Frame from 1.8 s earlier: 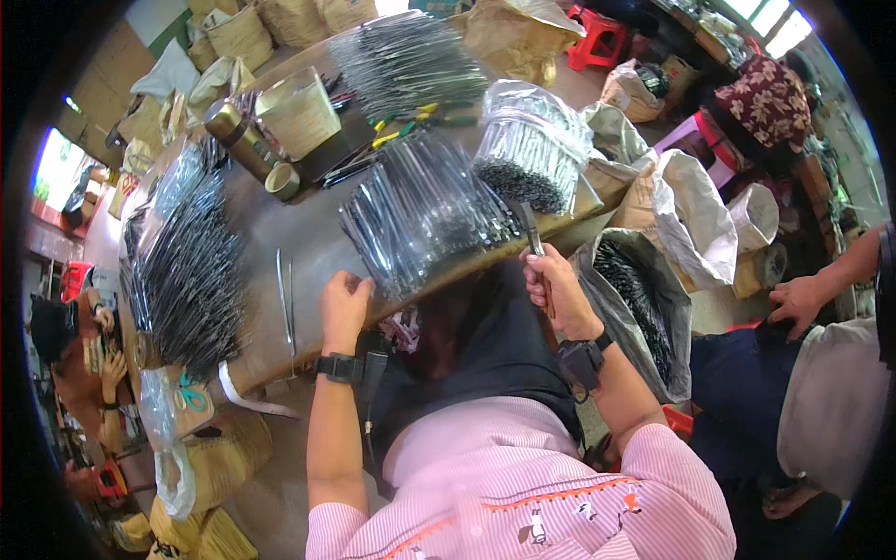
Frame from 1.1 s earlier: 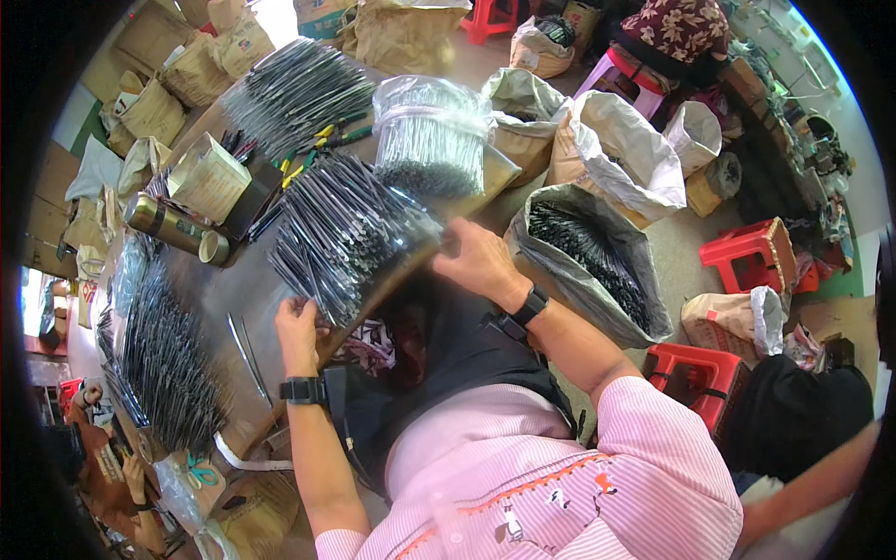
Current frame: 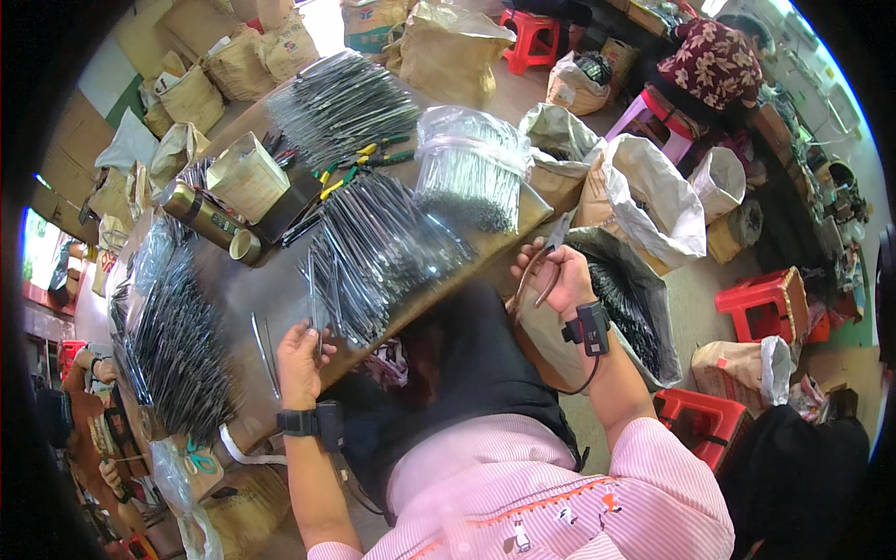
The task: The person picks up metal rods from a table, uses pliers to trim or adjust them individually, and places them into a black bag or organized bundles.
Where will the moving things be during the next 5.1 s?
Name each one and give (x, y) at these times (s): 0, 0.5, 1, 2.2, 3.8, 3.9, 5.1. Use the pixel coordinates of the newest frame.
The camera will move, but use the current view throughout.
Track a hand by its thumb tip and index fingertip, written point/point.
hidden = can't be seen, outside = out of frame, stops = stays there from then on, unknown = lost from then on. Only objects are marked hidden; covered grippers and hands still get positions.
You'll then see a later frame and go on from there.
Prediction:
brown-handled pliers: (543, 260) (547, 214) (552, 215) (548, 224) (434, 317) (430, 323) (414, 327)
flat metal rod: (311, 297) (310, 290) (304, 309) (299, 339) (316, 339) (316, 339) (344, 417)
thin metal wire rod: hidden (531, 193) (534, 197) (532, 201) (390, 359) (389, 363) (395, 355)
left hand: (313, 327)/(314, 317) (313, 331)/(312, 329) (313, 338)/(313, 335) (311, 376)/(312, 366) (379, 381)/(370, 373) (380, 380)/(371, 370) (387, 372)/(386, 373)
right hand: (550, 245)/(537, 239) (521, 214)/(531, 211) (528, 213)/(535, 213) (525, 221)/(524, 225) (403, 333)/(408, 323) (398, 344)/(402, 331) (394, 342)/(395, 346)

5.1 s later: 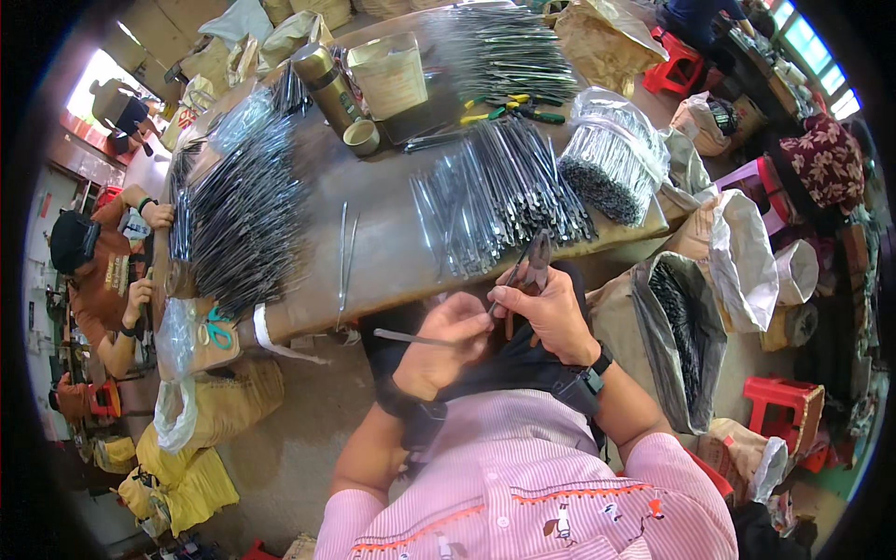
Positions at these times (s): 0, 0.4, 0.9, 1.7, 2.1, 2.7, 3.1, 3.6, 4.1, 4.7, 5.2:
brown-handled pliers: (529, 277) (570, 293) (524, 305) (518, 276) (596, 242) (670, 248) (663, 210) (666, 219) (624, 238) (591, 269) (586, 276)
flat metal rod: (420, 339) (526, 328) (548, 343) (397, 268) (349, 243) (352, 250) hidden hidden hidden hidden hidden
thin metal wire rod: (498, 297) (513, 272) (525, 270) hidden hidden hidden hidden hidden hidden hidden hidden
flat metal rod: hidden hidden hidden hidden hidden (416, 211) (410, 217) (400, 223) (373, 237) (465, 259) (445, 245)
thin metal wire rod: hidden hidden hidden hidden hidden hidden hidden (658, 204) (614, 227) (527, 290) (519, 298)
left hand: (484, 310)/(481, 311) (486, 309)/(492, 299) (488, 304)/(494, 290) (427, 285)/(422, 269) (361, 267)/(342, 261) (419, 253)/(410, 245) (407, 248)/(411, 245) (401, 252)/(397, 248) (378, 265)/(374, 262) (486, 327)/(486, 311) (485, 323)/(481, 308)
right hand: (504, 284)/(501, 288) (580, 289)/(554, 300) (549, 329)/(527, 287) (535, 307)/(518, 285) (597, 254)/(578, 244) (654, 236)/(656, 234) (641, 203)/(643, 201) (663, 198)/(656, 195) (620, 214)/(615, 213) (567, 263)/(564, 257) (549, 278)/(553, 275)

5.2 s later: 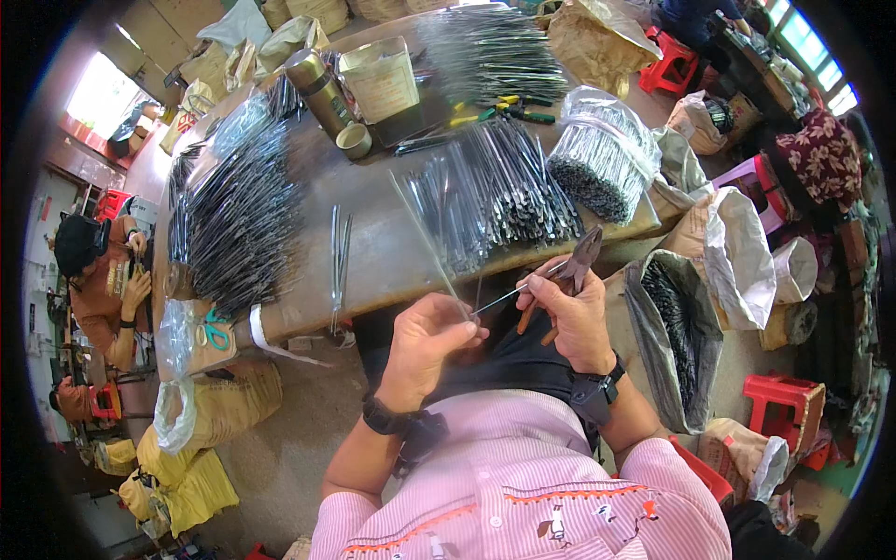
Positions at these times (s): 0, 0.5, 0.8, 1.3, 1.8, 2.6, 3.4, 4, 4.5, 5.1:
brown-handled pliers: (571, 273) (521, 278) (557, 256) (537, 271) (532, 274) (541, 285) (511, 305) (511, 305) (571, 246) (597, 248)
flat metal rod: (430, 245) (413, 248) (409, 256) (441, 263) (455, 270) (433, 265) (527, 325) (527, 307) (325, 255) (324, 254)
thin metal wire rod: (504, 297) (491, 290) (487, 291) (491, 293) (500, 293) (479, 275) (505, 267) (502, 266) hidden hidden
left hand: (471, 322)/(467, 306) (460, 314)/(460, 302) (459, 320)/(458, 305) (474, 342)/(477, 316) (481, 348)/(484, 321) (463, 309)/(463, 301) (472, 305)/(478, 294) (475, 303)/(481, 294) (316, 269)/(316, 260) (430, 236)/(415, 244)
right hand: (534, 276)/(538, 273) (490, 290)/(492, 287) (521, 254)/(521, 242) (511, 270)/(510, 265) (507, 279)/(506, 275) (537, 267)/(515, 277) (529, 341)/(503, 292) (540, 325)/(518, 301) (565, 274)/(538, 247) (598, 251)/(583, 240)

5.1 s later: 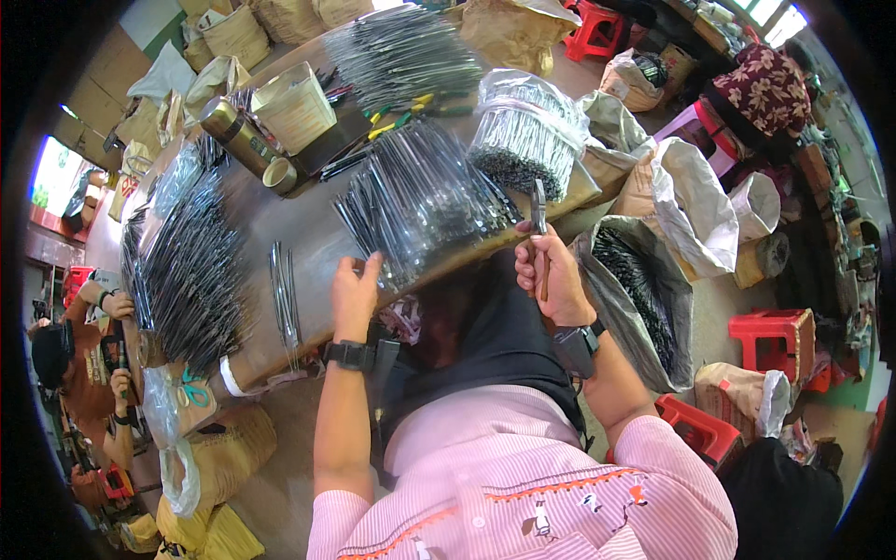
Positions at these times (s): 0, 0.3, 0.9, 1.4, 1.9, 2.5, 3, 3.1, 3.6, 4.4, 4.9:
brown-handled pliers: (539, 231) (565, 237) (602, 185) (599, 184) (585, 190) (563, 222) (497, 267) (494, 272) (478, 270) (461, 278) (489, 294)
flat metal rod: hidden hidden (345, 246) (324, 247) (335, 262) (381, 257) (382, 280) (377, 278) (369, 302) (412, 292) (397, 296)
thin metal wire rod: hidden hidden (588, 172) (587, 173) (583, 176) (545, 211) (439, 305) (437, 309) (427, 306) (439, 293) (434, 283)
left hand: (372, 252)/(361, 263) (379, 245)/(374, 256) (344, 263)/(352, 261) (335, 287)/(340, 274) (350, 309)/(353, 292) (393, 319)/(394, 300) (418, 336)/(414, 322) (417, 336)/(411, 322) (410, 333)/(404, 321) (425, 335)/(426, 323) (421, 327)/(422, 319)
right hand: (540, 234)/(523, 225) (564, 232)/(550, 227) (582, 178)/(581, 183) (579, 184)/(581, 186) (583, 162)/(577, 161) (547, 211)/(543, 211) (464, 273)/(470, 269) (459, 280)/(465, 276) (442, 282)/(443, 274) (437, 297)/(440, 293) (488, 273)/(464, 291)

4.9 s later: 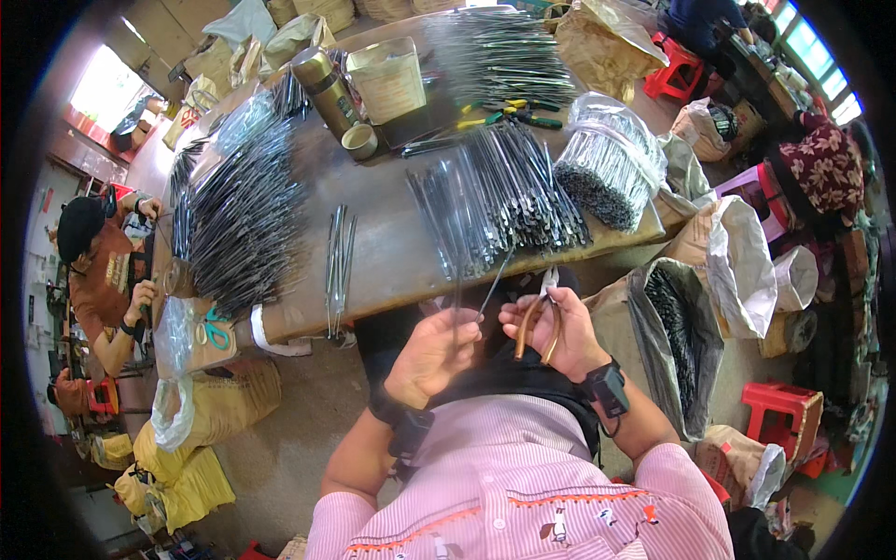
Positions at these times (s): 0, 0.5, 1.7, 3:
brown-handled pliers: (543, 305) (516, 317) (504, 302) (598, 282)
flat metal rod: (456, 287) (522, 329) hidden hidden
left hand: (474, 322)/(475, 315) (479, 318)/(483, 310) (427, 310)/(420, 294) (358, 284)/(345, 273)
right hand: (547, 285)/(520, 297) (522, 359)/(501, 338) (521, 327)/(509, 307) (594, 302)/(579, 284)

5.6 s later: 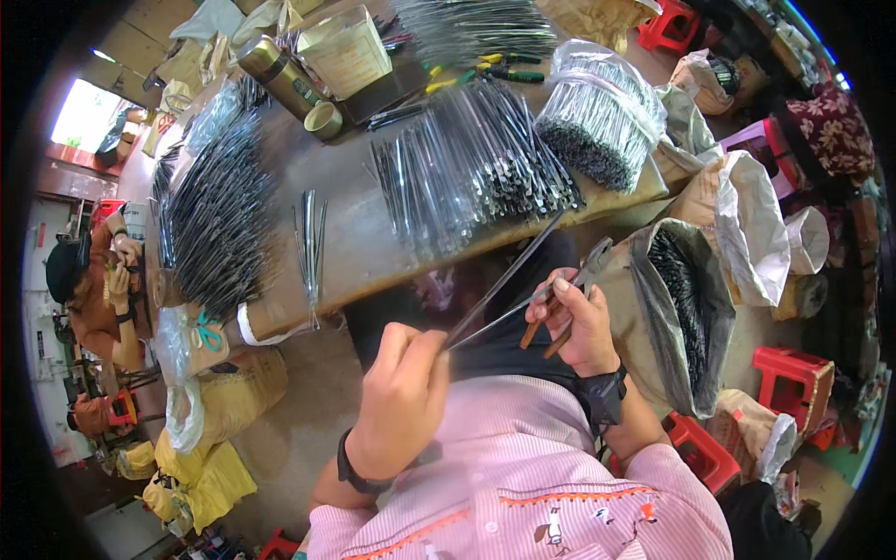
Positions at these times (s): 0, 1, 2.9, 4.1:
brown-handled pliers: (574, 287) (577, 279) (496, 373) (491, 365)
hinged two-piece metal rod: (497, 291) (476, 270) (525, 322) (520, 309)
left hand: (437, 353)/(440, 336) (432, 325)/(426, 319) (440, 339)/(441, 328) (442, 338)/(440, 330)
right hand: (561, 278)/(552, 281) (561, 270)/(548, 268) (526, 401)/(482, 407) (503, 388)/(481, 387)

